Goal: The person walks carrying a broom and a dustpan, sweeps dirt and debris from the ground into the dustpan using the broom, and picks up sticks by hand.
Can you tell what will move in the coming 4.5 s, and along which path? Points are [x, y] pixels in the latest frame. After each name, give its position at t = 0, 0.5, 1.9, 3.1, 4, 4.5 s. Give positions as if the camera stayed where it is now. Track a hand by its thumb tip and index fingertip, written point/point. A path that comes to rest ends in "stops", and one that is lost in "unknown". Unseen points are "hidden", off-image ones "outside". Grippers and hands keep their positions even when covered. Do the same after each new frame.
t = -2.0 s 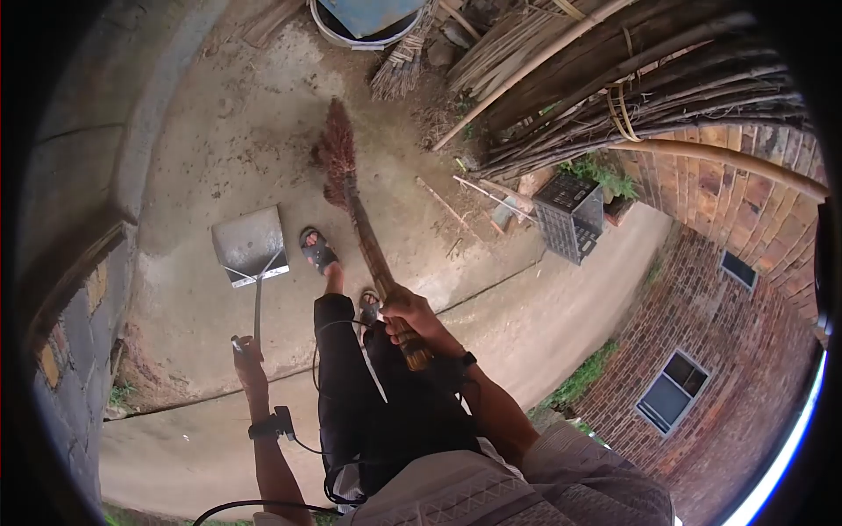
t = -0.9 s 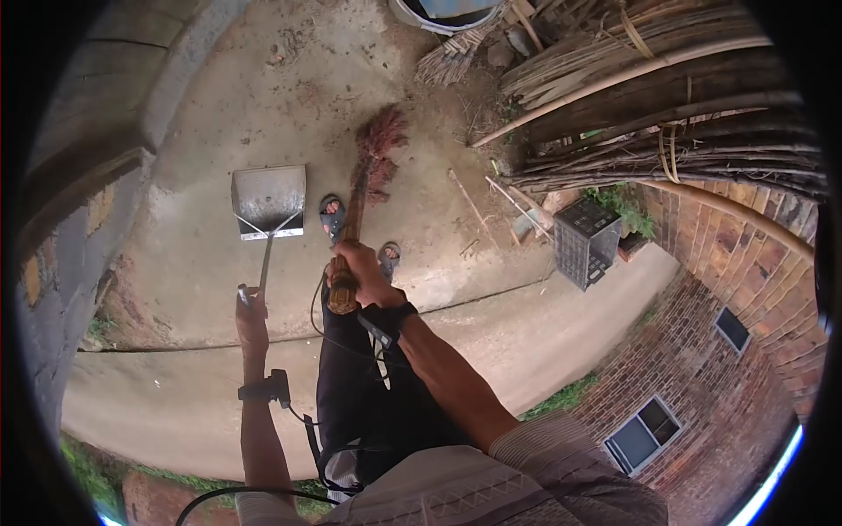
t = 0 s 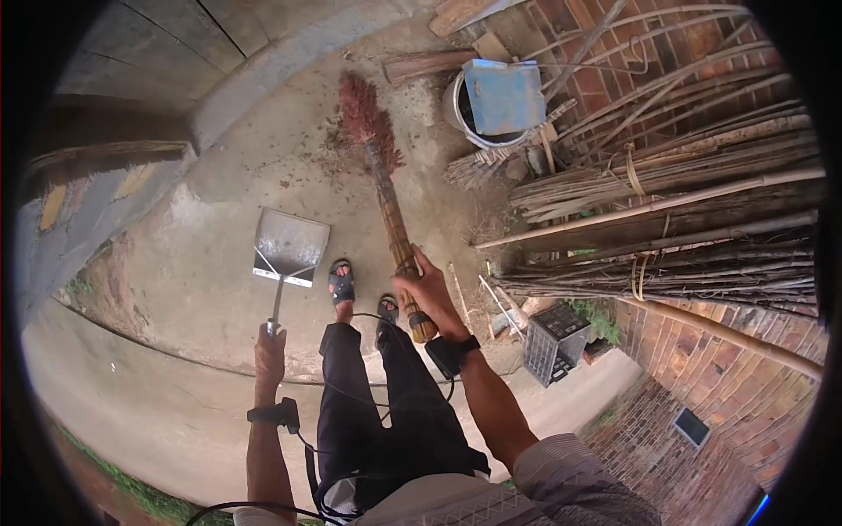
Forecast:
red-bristled straw broom: [385, 191] [376, 189] [437, 177] [469, 224] [478, 250] [433, 266]
long-handled metal dustpan: [289, 249] [291, 238] [304, 230] [313, 250] [312, 264] [318, 263]
left hand: [282, 328]/[276, 324] [287, 320]/[278, 315] [290, 297]/[281, 291] [287, 316]/[277, 307] [287, 328]/[279, 320] [282, 329]/[275, 322]
right hand: [396, 274]/[411, 243] [403, 264]/[409, 227] [471, 252]/[475, 220] [463, 275]/[470, 256] [466, 287]/[471, 277] [443, 331]/[446, 307]

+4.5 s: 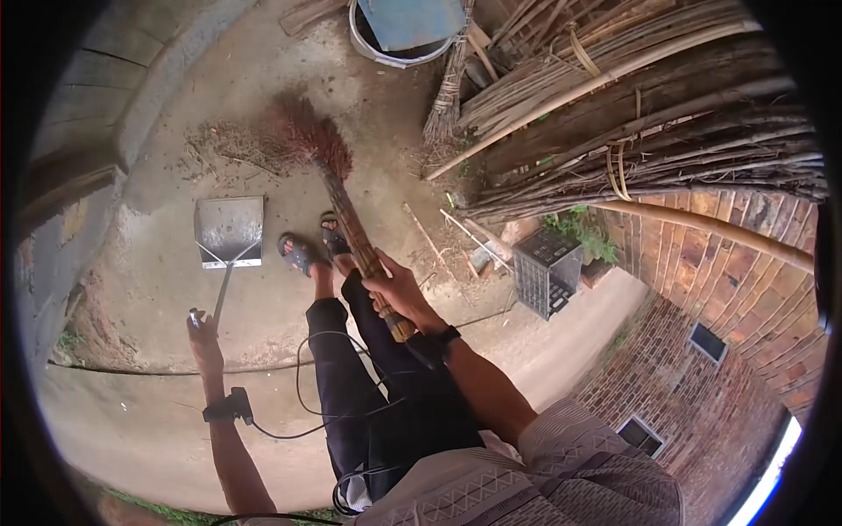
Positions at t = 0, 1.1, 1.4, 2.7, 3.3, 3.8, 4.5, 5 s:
red-bristled straw broom: [339, 200] [310, 171] [242, 224] [340, 340] [225, 300] [264, 280] [316, 189] [270, 146]
long-handled metal dustpan: [229, 234] [218, 234] [201, 250] [183, 310] [183, 305] [169, 310] [176, 296] [184, 251]
left hand: [207, 314]/[202, 308] [207, 313]/[201, 307] [208, 314]/[202, 307] [166, 379]/[167, 375] [168, 380]/[170, 376] [172, 383]/[172, 379] [171, 379]/[171, 375] [169, 352]/[169, 349]
right hand: [366, 275]/[371, 246] [305, 223]/[309, 215] [262, 285]/[267, 265] [352, 384]/[344, 388] [200, 321]/[199, 325] [261, 337]/[266, 333] [316, 249]/[321, 237] [284, 214]/[288, 198]

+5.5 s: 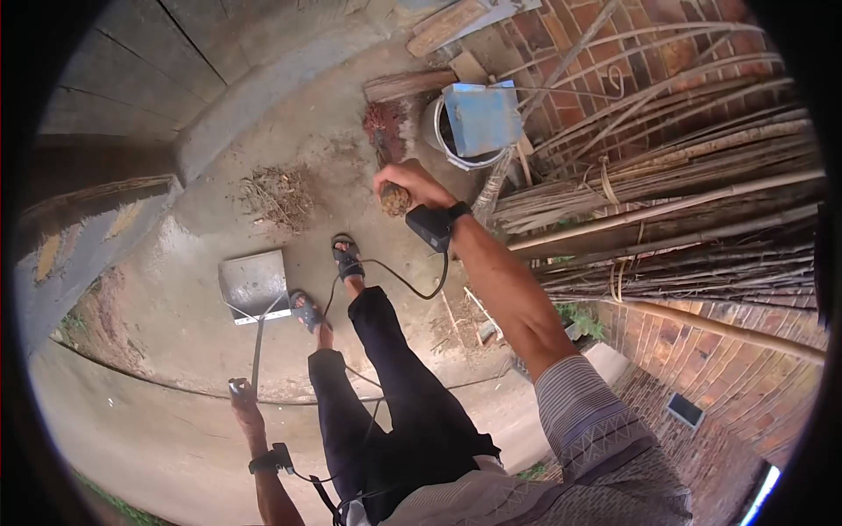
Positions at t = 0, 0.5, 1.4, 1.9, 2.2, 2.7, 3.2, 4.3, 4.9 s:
red-bristled straw broom: [385, 147] [400, 149] [405, 142] [389, 149] [398, 166] [399, 191] [327, 259] [340, 178] [258, 331]
long-handled metal dustpan: [255, 287] [269, 276] [266, 264] [262, 268] [263, 271] [261, 280] [258, 303] [239, 321] [234, 347]
left hand: [245, 382]/[246, 380] [257, 370]/[258, 369] [256, 366]/[257, 367] [264, 365]/[264, 363] [262, 363]/[261, 361] [263, 365]/[262, 363] [264, 364]/[260, 360] [262, 370]/[256, 364] [273, 351]/[266, 347]
right hand: [381, 195]/[387, 188] [409, 216]/[413, 186] [425, 216]/[433, 184] [404, 221]/[416, 190] [436, 255]/[438, 215] [433, 274]/[437, 234] [358, 327]/[362, 285] [359, 235]/[363, 199] [324, 391]/[315, 367]

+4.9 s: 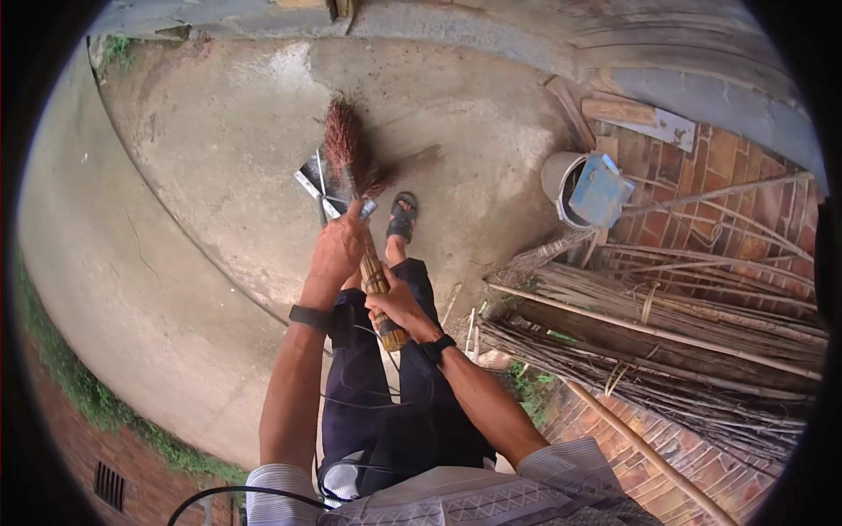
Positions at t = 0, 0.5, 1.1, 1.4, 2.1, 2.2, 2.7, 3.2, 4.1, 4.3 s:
red-bristled straw broom: [351, 191] [474, 225] [321, 232] [390, 138] [304, 219] [325, 204] [330, 204] [430, 180] [406, 120] [362, 118]
long-handled metal dustpan: [324, 180] [309, 198] [286, 200] [276, 205] [262, 206] [267, 200] [271, 200] [278, 202] [285, 186] [286, 190]
left hand: [364, 218]/[359, 208] [297, 241]/[294, 228] [305, 252]/[304, 242] [255, 256]/[250, 246] [270, 238]/[264, 228] [269, 244]/[264, 234] [265, 254]/[260, 244] stops
right hand: [370, 297]/[372, 268] [459, 287]/[470, 267] [336, 311]/[339, 280] [407, 229]/[427, 183] [362, 308]/[359, 260] [391, 293]/[385, 243] [355, 275]/[361, 232] [449, 276]/[465, 240] [393, 199]/[423, 164] [351, 185]/[380, 152]

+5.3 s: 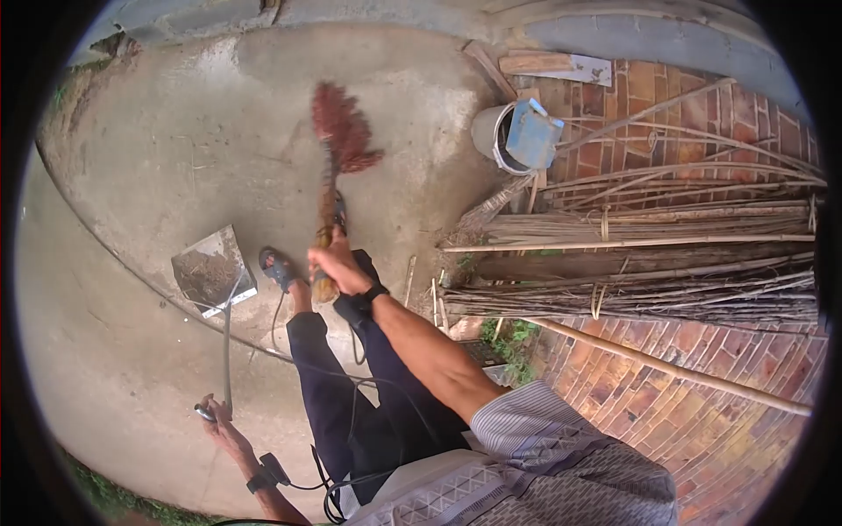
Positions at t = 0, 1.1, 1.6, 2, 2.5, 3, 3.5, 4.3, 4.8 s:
red-bristled straw broom: [329, 178] [210, 244] [141, 316] [136, 284] [149, 301] [120, 193] [118, 163] [161, 92] [145, 208]
long-handled metal dustpan: [214, 272] [172, 387] [135, 380] [140, 387] [148, 386] [123, 327] [116, 263] [103, 214] [102, 225]
left hand: [210, 397]/[212, 392] [210, 481]/[211, 477] [180, 478]/[182, 472] [184, 480]/[187, 474] [181, 474]/[185, 468] [161, 451]/[165, 446] [130, 365]/[138, 368] [118, 262]/[117, 261] [116, 261]/[114, 255]
right hand: [312, 247]/[323, 225] [221, 297]/[227, 303] [201, 386]/[196, 344] [166, 307]/[170, 266] [200, 325]/[188, 283] [156, 206]/[160, 172] [143, 164]/[154, 153] [198, 142]/[202, 95] [219, 278]/[207, 215]

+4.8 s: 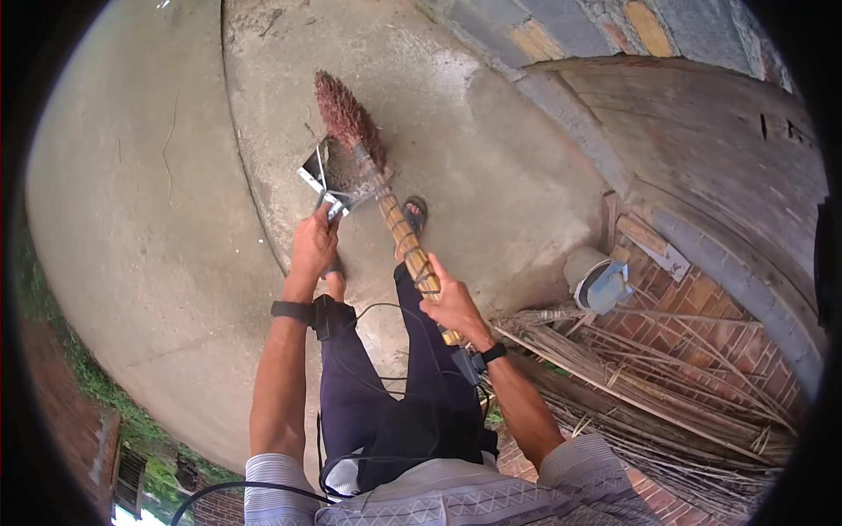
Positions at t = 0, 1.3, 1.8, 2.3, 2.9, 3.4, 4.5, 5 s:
red-bristled straw broom: [385, 197] [413, 232] [340, 164] [347, 252] [516, 360] [488, 407] [686, 328] [673, 296]
long-handled metal dustpan: [338, 175] [296, 220] [289, 218] [333, 216] [422, 266] [557, 300] [668, 271] [665, 247]
left hand: [335, 214]/[334, 207] [278, 265]/[278, 257] [259, 269]/[256, 259] [278, 254]/[272, 256] [342, 282]/[335, 275] [547, 292]/[534, 287] [685, 255]/[677, 252] [687, 246]/[677, 242]
right hand: [427, 297]/[437, 248] [389, 289]/[405, 272] [356, 258]/[376, 213] [383, 322]/[377, 278] [475, 401]/[481, 389] [455, 426]/[459, 424] [682, 358]/[682, 356] [667, 346]/[668, 340]

